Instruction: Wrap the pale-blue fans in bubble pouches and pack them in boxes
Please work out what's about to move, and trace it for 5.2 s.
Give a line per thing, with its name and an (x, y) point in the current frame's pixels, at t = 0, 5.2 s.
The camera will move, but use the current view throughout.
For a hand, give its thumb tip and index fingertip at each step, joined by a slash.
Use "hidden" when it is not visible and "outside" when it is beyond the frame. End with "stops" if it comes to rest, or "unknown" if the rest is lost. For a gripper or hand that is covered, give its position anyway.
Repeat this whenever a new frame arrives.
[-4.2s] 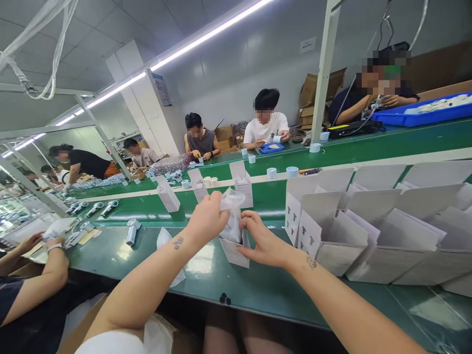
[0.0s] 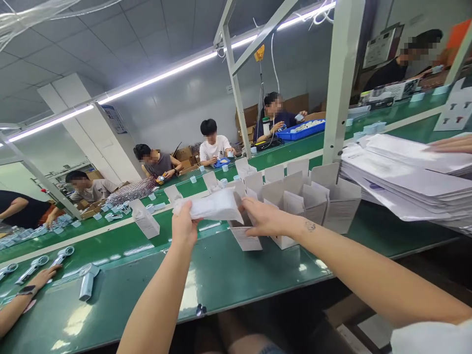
white product box: (246, 231) (213, 188)
left hand: (191, 200)/(188, 199) (53, 295)/(54, 278)

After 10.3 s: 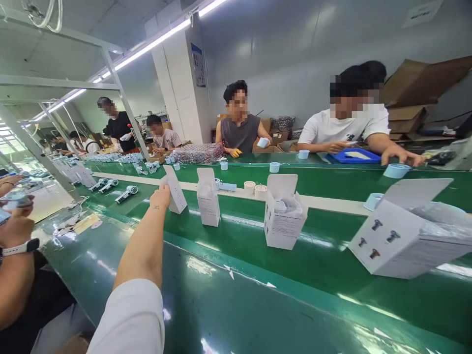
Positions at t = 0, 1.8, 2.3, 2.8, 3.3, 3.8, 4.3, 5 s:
white product box: (175, 191) (193, 201) stops

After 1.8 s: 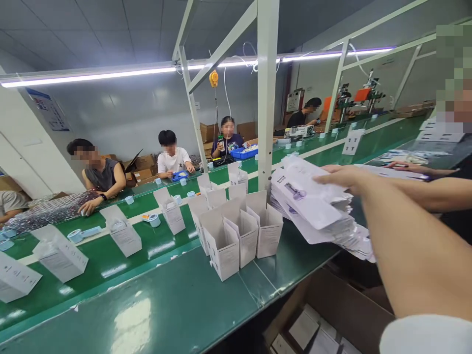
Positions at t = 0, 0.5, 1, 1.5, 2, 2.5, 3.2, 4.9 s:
white printed folding box: hidden outside outside outside outside outside outside (171, 247)

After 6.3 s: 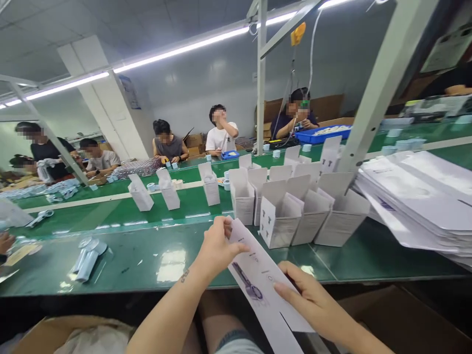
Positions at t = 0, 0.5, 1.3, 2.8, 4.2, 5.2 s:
white printed folding box: (262, 289) (251, 314) (233, 294) (244, 276) (230, 262) (251, 216)
white printed folding box: hidden hidden hidden hidden (409, 193) (436, 184)
left hand: (250, 248)/(233, 225) (212, 278)/(210, 283) (212, 259)/(212, 247) (225, 253)/(226, 238) (214, 246)/(235, 252) (236, 232)/(223, 227)
right hand: (274, 278)/(273, 286) (249, 331)/(229, 260) (226, 302)/(214, 247) (237, 292)/(234, 242) (258, 303)/(258, 311) (418, 175)/outside

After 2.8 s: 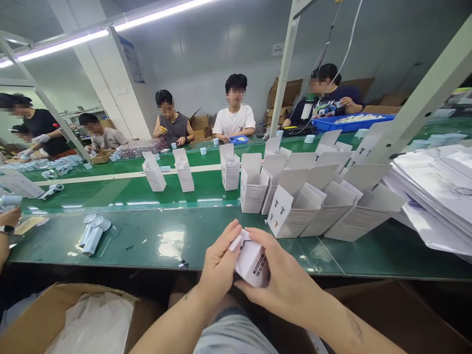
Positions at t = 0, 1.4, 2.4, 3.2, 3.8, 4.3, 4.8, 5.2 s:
white printed folding box: (252, 263) (236, 248) (261, 203) stops
white printed folding box: hidden outside outside (291, 300) (232, 302) (220, 317) (213, 285) (200, 271)
left hand: (237, 240)/(237, 225) (226, 232)/(246, 239) (244, 218)/(229, 212) (260, 248)/(246, 218) (215, 273)/(216, 263) (192, 287)/(191, 246) (208, 245)/(205, 233) (198, 251)/(204, 259)
right hand: (247, 278)/(248, 230) (267, 289)/(269, 298) (468, 170)/outside (309, 296)/(303, 302) (271, 298)/(271, 305) (245, 315)/(211, 252) (218, 287)/(213, 235) (225, 275)/(213, 258)

